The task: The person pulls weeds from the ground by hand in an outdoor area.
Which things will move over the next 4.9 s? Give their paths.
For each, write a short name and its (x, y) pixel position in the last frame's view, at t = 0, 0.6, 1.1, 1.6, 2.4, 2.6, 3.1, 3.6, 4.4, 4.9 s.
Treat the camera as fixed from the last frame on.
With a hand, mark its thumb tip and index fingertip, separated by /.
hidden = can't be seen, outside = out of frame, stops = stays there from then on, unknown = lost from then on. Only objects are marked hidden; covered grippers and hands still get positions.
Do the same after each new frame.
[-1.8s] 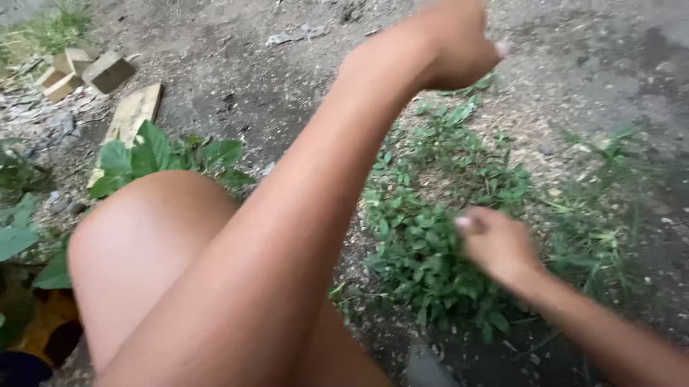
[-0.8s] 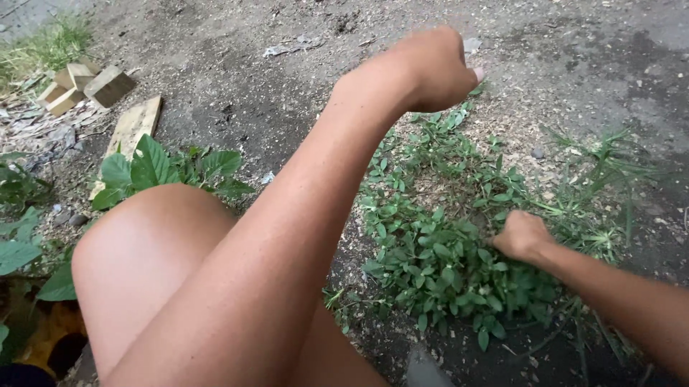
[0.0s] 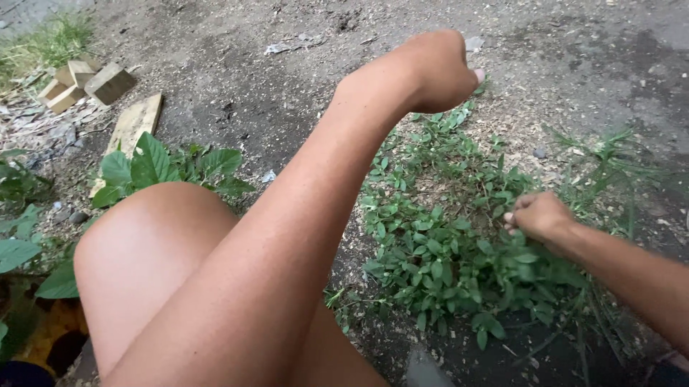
leafy green weed clump: (515, 263) (514, 257) (473, 264) (491, 270) (506, 275) (506, 272) (505, 261) (506, 263) (496, 267) (491, 269)
left hand: (473, 78)/(449, 73) (474, 73)/(454, 54) (488, 75)/(459, 61) (479, 79)/(450, 69) (479, 74)/(456, 53) (483, 74)/(464, 52) (490, 81)/(468, 62) (501, 74)/(471, 45) (517, 73)/(463, 25) (507, 66)/(454, 65)
right hand: (506, 218)/(513, 228) (508, 199)/(509, 201) (470, 232)/(476, 235) (318, 215)/(312, 208) (495, 223)/(496, 227) (493, 207)/(497, 222) (499, 203)/(501, 206) (510, 202)/(507, 219) (345, 223)/(339, 238) (487, 211)/(495, 222)

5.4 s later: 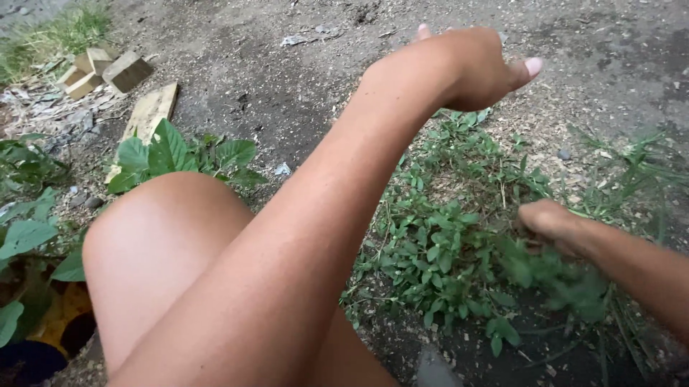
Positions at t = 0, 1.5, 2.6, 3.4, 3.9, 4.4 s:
leafy green weed clump: (538, 271) (524, 279) (455, 238) hidden hidden hidden
left hand: (538, 63)/(483, 58) (559, 50)/(501, 29) (571, 35)/(493, 21) (539, 28)/outside (473, 65)/(408, 19) (453, 72)/(390, 28)
right hand: (519, 217)/(518, 231) (547, 215)/(547, 235) (479, 145)/(471, 162) (389, 141)/(368, 79) (494, 221)/(523, 240) (497, 217)/(497, 227)

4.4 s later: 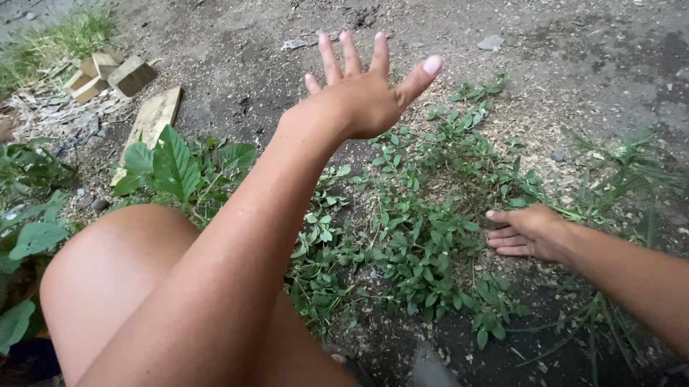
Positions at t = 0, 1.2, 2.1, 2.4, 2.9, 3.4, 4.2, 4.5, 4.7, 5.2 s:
small-leaved weed bunch: (428, 263) (491, 273) (458, 284) (459, 292) (455, 279) (468, 265) (430, 207) (477, 264) (466, 265) (464, 275)
left hand: (438, 72)/(379, 31) (445, 76)/(389, 39) (498, 49)/(429, 7) (487, 64)/(417, 25) (491, 61)/(422, 16) (500, 61)/(428, 17) (532, 49)/(453, 6) (536, 52)/(457, 10) (531, 52)/(454, 12) (528, 69)/(459, 12)
right hand: (490, 215)/(490, 225) (513, 207)/(518, 212) (454, 247)/(455, 252) (443, 169)/(436, 193) (492, 197)/(497, 211) (514, 243)/(513, 239) (520, 146)/(513, 161) (540, 175)/(523, 173) (542, 181)/(528, 173) (517, 169)/(517, 172)

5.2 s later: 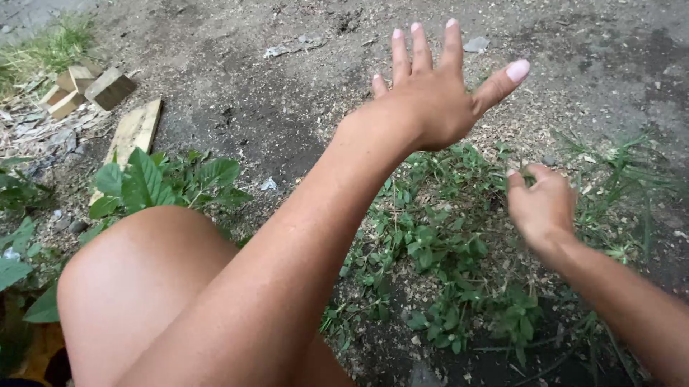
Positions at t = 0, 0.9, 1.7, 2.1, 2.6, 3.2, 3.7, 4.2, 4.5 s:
trailing green weed stems: (452, 188) (452, 188) (427, 190) (439, 199) (459, 287) (421, 272) (441, 261) (431, 254) (429, 262)
left hand: (525, 77)/(451, 19) (533, 94)/(478, 35) (458, 218)/(449, 214) (490, 229)/(470, 226) (479, 224)/(467, 222) (334, 180)/(315, 189) (483, 224)/(473, 206) (458, 219)/(455, 220) (476, 227)/(457, 224)
right hand: (514, 176)/(514, 178) (343, 250)/(337, 217) (529, 235)/(541, 217) (545, 227)/(581, 194) (528, 234)/(560, 201) (523, 236)/(560, 204) (529, 226)/(583, 189) (535, 233)/(574, 192) (534, 232)/(572, 191)

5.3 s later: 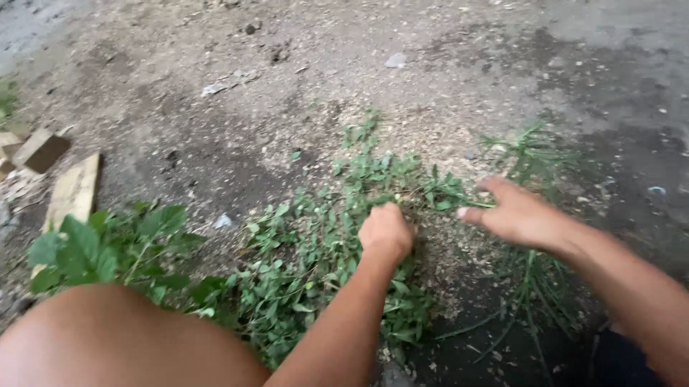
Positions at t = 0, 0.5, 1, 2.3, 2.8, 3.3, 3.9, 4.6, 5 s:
trailing green weed stems: (393, 269) (379, 234) (394, 237) (450, 255) (452, 247) (412, 289) stops
left hand: (410, 223)/(394, 220) (409, 234)/(403, 215) (422, 187)/(414, 194) (420, 198)/(422, 204) (419, 197)/(424, 203) (437, 212)/(398, 183) (462, 218)/(431, 170) (447, 194)/(420, 155) (476, 186)/(435, 129)
right hand: (463, 213)/(485, 183) (468, 221)/(488, 190) (459, 219)/(482, 183) (447, 223)/(471, 184) (464, 218)/(491, 179) (517, 207)/(521, 197) (545, 186)/(542, 184) (575, 206)/(563, 205) (580, 211)/(569, 205)

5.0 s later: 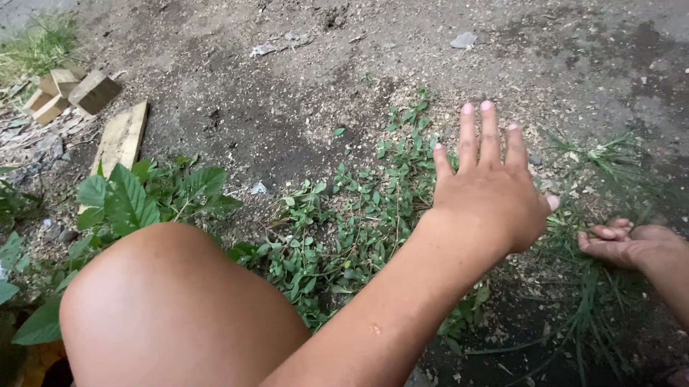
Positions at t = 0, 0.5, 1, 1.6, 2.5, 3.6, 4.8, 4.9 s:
trailing green weed stems: (461, 314) (461, 314) (449, 294) (451, 297) (396, 319) (423, 281) (400, 318) (348, 340)
left hand: (551, 195)/(511, 122) (569, 189)/(519, 108) (515, 187)/(470, 98) (444, 135)/(399, 85) (433, 142)/(390, 94) (449, 142)/(407, 99) (446, 144)/(401, 100) (445, 128)/(402, 100)
right hand: (639, 236)/(629, 228) (583, 206)/(575, 206) (492, 223)/(488, 228) (491, 245)/(496, 257) (472, 239)/(472, 252) (462, 234)/(470, 243) (519, 196)/(523, 217) (480, 182)/(489, 202)

